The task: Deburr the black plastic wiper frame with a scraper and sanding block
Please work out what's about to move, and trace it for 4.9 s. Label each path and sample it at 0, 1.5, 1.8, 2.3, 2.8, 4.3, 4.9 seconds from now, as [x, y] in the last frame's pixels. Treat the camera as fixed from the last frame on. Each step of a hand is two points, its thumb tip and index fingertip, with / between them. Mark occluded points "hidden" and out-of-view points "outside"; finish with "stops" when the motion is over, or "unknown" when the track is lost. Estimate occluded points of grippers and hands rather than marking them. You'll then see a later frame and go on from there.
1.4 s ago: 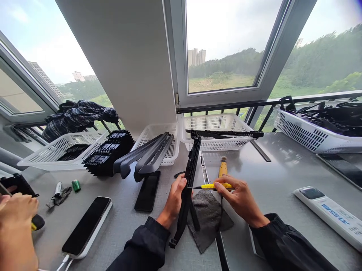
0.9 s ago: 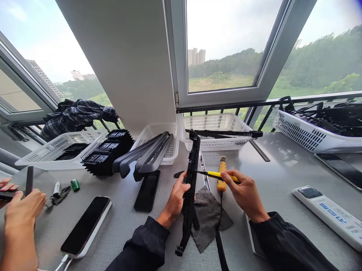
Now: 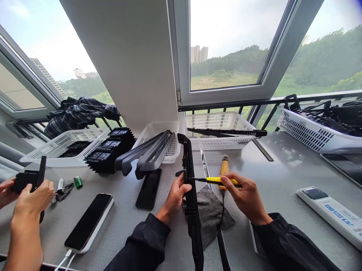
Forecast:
black plastic wiper frame: [191, 196] [191, 200] [190, 200] [189, 210] [190, 209] [188, 213] [185, 219]
yellow utility knife scraper: [218, 181] [214, 189] [217, 183] [222, 178] [217, 184] [223, 174] [216, 185]
left hand: [192, 186]/[193, 181] [194, 182]/[194, 176] [196, 182]/[196, 184] [196, 192]/[200, 188] [199, 190]/[201, 186] [188, 176]/[196, 189] [187, 177]/[195, 178]
right hand: [221, 177]/[219, 183] [213, 186]/[209, 194] [216, 182]/[213, 189] [221, 176]/[219, 185] [215, 182]/[211, 189] [224, 176]/[223, 186] [215, 184]/[214, 192]

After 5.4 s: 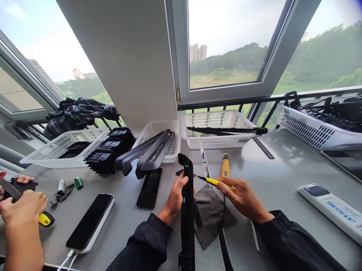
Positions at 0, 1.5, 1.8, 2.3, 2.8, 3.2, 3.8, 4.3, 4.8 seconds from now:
left hand: [188, 175]/[193, 178] [192, 176]/[192, 183] [193, 178]/[192, 182] [191, 183]/[194, 176] [192, 177]/[196, 178] [193, 180]/[195, 175] [194, 182]/[199, 179] [192, 178]/[196, 186] [194, 180]/[197, 184]

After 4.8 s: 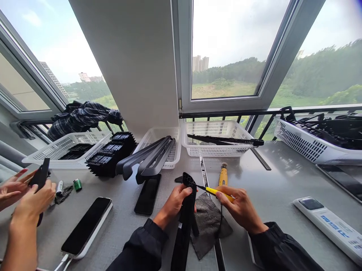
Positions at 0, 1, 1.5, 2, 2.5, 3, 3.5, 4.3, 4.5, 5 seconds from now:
black plastic wiper frame: [183, 231] [183, 233] [184, 231] [186, 225] [181, 218] [181, 216] [182, 217] [188, 227] [189, 225] [191, 226]
yellow utility knife scraper: [217, 193] [220, 188] [216, 197] [227, 181] [221, 179] [234, 173] [240, 193] [237, 187] stops
grey and white sanding block: [255, 251] [255, 251] [255, 251] [255, 251] [255, 251] [255, 251] [255, 251] [250, 235] [211, 179] [195, 181]
left hand: [193, 187]/[195, 192] [198, 192]/[198, 194] [199, 191]/[198, 194] [200, 193]/[197, 195] [186, 178]/[189, 186] [184, 175]/[188, 182] [187, 177]/[185, 187] [194, 186]/[191, 186] [196, 187]/[194, 184] [196, 188]/[196, 181]
right hand: [215, 190]/[214, 199] [219, 186]/[217, 195] [213, 194]/[210, 197] [224, 182]/[222, 187] [218, 182]/[215, 178] [230, 186]/[231, 165] [234, 179]/[232, 173] [255, 227]/[238, 212] [210, 179]/[200, 171] [191, 195]/[187, 186]

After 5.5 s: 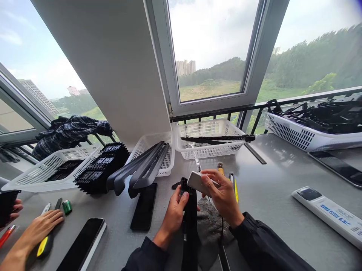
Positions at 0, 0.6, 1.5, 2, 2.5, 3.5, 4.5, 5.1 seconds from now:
black plastic wiper frame: [190, 233] [190, 241] [187, 241] [186, 242] [189, 243] [184, 244] [186, 234] [194, 231]
grey and white sanding block: [201, 183] [202, 187] [200, 187] [202, 185] [196, 195] [201, 187] stops
left hand: [190, 191]/[192, 191] [200, 202]/[204, 197] [203, 205]/[202, 195] [198, 204]/[199, 190] [198, 202]/[200, 188] [198, 205]/[205, 197] [191, 196]/[188, 182] [194, 198]/[186, 185]
right hand: [201, 176]/[199, 176] [197, 182]/[198, 181] [194, 186]/[195, 182] [197, 183]/[196, 177] [189, 194]/[185, 185] [189, 196]/[202, 164] [192, 185]/[198, 188] [196, 180]/[203, 194]

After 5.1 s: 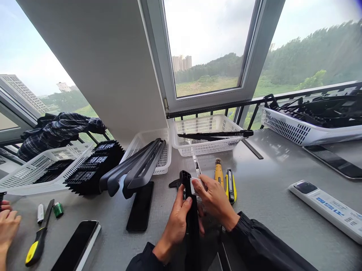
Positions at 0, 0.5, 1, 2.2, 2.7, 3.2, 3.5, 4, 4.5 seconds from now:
grey and white sanding block: [198, 186] [197, 189] [197, 193] [197, 190] [194, 194] [190, 201] [192, 199] [188, 204] [197, 190]
left hand: [192, 196]/[183, 183] [194, 197]/[188, 183] [187, 192]/[183, 181] [188, 195]/[193, 189] [184, 192]/[190, 188] [181, 193]/[189, 190] [181, 193]/[187, 190] [174, 192]/[181, 187] [186, 199]/[191, 191]
right hand: [193, 178]/[201, 191] [192, 181]/[201, 192] [190, 182]/[198, 192] [190, 181]/[199, 193] [188, 185]/[196, 195] [185, 190]/[192, 199] [186, 188]/[194, 197] [182, 193]/[190, 203] [191, 181]/[201, 192]

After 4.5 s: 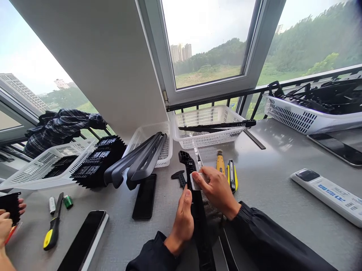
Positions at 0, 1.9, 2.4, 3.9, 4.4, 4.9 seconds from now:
black plastic wiper frame: [199, 215] [191, 206] [198, 209] hidden [190, 207] hidden
grey and white sanding block: [199, 181] [191, 191] [201, 180] [190, 191] [198, 177] [188, 191]
left hand: [187, 189]/[193, 182] [179, 182]/[186, 177] [186, 187]/[191, 179] unknown
right hand: [193, 172]/[202, 183] [185, 185]/[187, 169] [195, 171]/[197, 162] [185, 191]/[186, 178] [192, 176]/[198, 174] [183, 190]/[188, 187]

